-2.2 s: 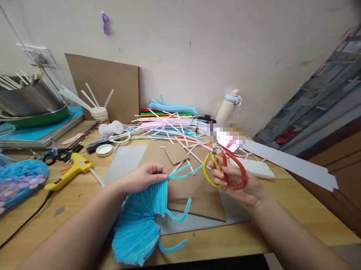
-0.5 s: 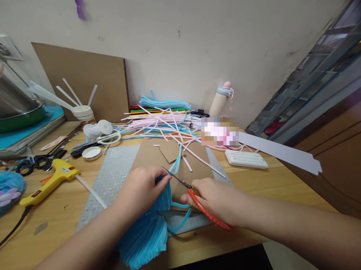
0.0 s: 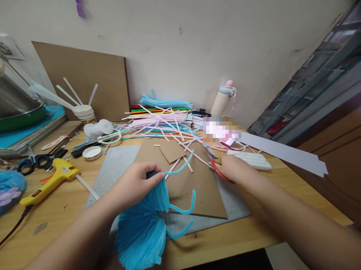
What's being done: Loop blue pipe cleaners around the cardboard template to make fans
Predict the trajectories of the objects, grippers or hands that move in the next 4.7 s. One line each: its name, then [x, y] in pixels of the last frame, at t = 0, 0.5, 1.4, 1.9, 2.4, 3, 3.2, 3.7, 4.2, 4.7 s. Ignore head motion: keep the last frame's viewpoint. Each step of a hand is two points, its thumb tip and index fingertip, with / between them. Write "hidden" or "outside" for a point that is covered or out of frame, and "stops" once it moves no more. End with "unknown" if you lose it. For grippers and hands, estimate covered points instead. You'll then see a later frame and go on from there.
blue pipe cleaner fan: [146, 224] [146, 217] [144, 221] [157, 188] [161, 175] [163, 171] [164, 170] [171, 173] [174, 168] [187, 169]
left hand: [166, 174]/[164, 180] [167, 177]/[168, 180] [164, 173]/[163, 178] [147, 154]/[150, 156] [149, 152]/[145, 150] [156, 156]/[152, 146] [153, 155]/[151, 146] [157, 157]/[163, 149] [165, 163]/[163, 162] [182, 168]/[189, 182]
right hand: [211, 162]/[222, 170] [171, 178]/[172, 181] [172, 173]/[168, 171] [184, 183]/[170, 169] [180, 160]/[176, 160] [177, 164]/[172, 155] [177, 163]/[173, 154] [181, 161]/[177, 155] [188, 162]/[190, 156] [196, 168]/[191, 169]

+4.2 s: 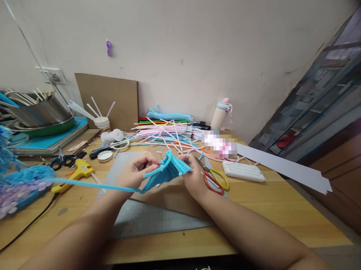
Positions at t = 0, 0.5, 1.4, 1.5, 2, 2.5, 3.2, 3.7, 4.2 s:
blue pipe cleaner fan: [166, 170] [175, 171] [163, 169] [162, 169] [171, 162] [164, 165] [162, 165] [175, 163] [159, 163]
left hand: [158, 164]/[158, 164] [168, 168]/[173, 178] unknown
right hand: [178, 166]/[181, 162] [186, 173]/[181, 172] [176, 167]/[171, 176] [173, 171]/[170, 180] [177, 170]/[177, 178] [175, 172]/[176, 183] [170, 180]/[175, 186] [170, 185]/[172, 188] [170, 175]/[176, 190]

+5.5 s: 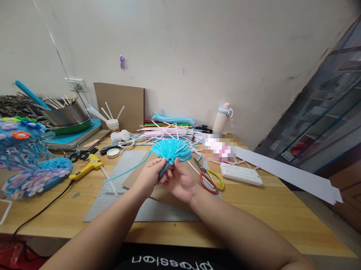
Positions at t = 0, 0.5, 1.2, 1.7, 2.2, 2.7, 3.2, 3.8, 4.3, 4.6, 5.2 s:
blue pipe cleaner fan: [171, 151] [172, 151] [178, 157] [168, 157] [162, 162] [156, 180] [153, 190] [166, 189] [161, 182] [163, 185] [166, 185]
left hand: [169, 160]/[170, 170] [169, 166]/[164, 175] [168, 164]/[169, 175] [167, 168]/[165, 174] [175, 186]/[177, 180] [165, 177]/[168, 162] [164, 184]/[164, 179] [165, 173]/[166, 171] [166, 176]/[165, 179] [166, 178]/[168, 179] [164, 178]/[168, 181]
right hand: [176, 158]/[171, 170] [176, 158]/[174, 159] [170, 163]/[169, 165] [169, 164]/[169, 173] [171, 163]/[171, 168] [166, 170]/[169, 179] [164, 179]/[170, 187] [170, 168]/[170, 175] [167, 174]/[172, 182] [173, 177]/[182, 182] [172, 177]/[180, 184]

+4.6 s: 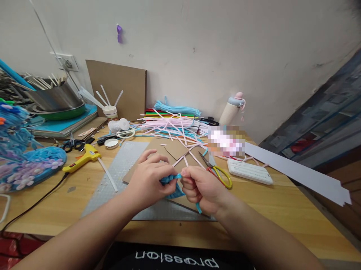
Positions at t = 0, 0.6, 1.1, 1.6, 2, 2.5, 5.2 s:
blue pipe cleaner fan: [171, 186] [175, 186] [162, 145] [174, 178] [176, 177] [177, 178] [172, 160]
left hand: [173, 177]/[175, 178] [172, 178]/[177, 181] [152, 137]/[155, 135] [170, 165]/[169, 163] [173, 164]/[171, 163] [175, 166]/[173, 166] unknown
right hand: [183, 176]/[193, 182] [181, 177]/[191, 185] [195, 147]/[192, 145] [178, 171]/[170, 162] [179, 167]/[173, 159] [179, 162]/[173, 160] [172, 168]/[169, 156]

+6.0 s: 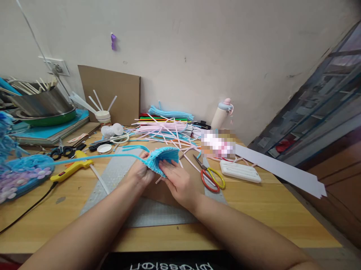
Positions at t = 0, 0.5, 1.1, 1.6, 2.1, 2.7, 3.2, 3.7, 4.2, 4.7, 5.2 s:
blue pipe cleaner fan: [161, 160] [159, 164] [160, 164] [162, 153] [175, 185] [166, 203] [167, 188] [169, 188] [171, 189] [170, 193] [165, 185]
left hand: [156, 153]/[156, 154] [157, 155]/[157, 152] [156, 153]/[157, 153] [156, 163]/[160, 163] [171, 177]/[173, 180] [168, 192]/[170, 193] [171, 189]/[175, 178] [171, 187]/[173, 177] [172, 186]/[170, 175] [171, 186]/[174, 181] [162, 164]/[164, 167]
right hand: [164, 180]/[157, 164] [166, 180]/[154, 170] [169, 177]/[157, 166] [174, 167]/[164, 178] [176, 177]/[188, 190] [181, 193]/[195, 203] [176, 182]/[176, 188] [177, 180]/[179, 189] [177, 177]/[184, 186] [174, 178]/[177, 187] [173, 181]/[184, 190]

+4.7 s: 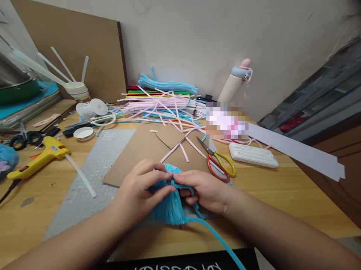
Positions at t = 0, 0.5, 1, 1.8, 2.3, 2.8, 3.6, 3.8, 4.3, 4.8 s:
blue pipe cleaner fan: [168, 195] [161, 185] [160, 204] [159, 203] [158, 194] [159, 194] [160, 189] [161, 193] [157, 191] [161, 178]
left hand: [170, 185]/[173, 177] [155, 156]/[159, 158] [166, 170]/[170, 177] [166, 171]/[169, 176] [158, 162]/[158, 169] [160, 163]/[161, 166] [157, 158]/[162, 161] [161, 161]/[163, 166] [157, 157]/[161, 163] [160, 159]/[168, 160]
right hand: [174, 175]/[177, 186] [173, 183]/[189, 193] [167, 198]/[182, 200] [167, 194]/[168, 198] [165, 191]/[167, 192] [165, 186]/[164, 183] [166, 182]/[170, 183] [164, 186]/[166, 183] [164, 187]/[169, 188] [183, 161]/[178, 175]

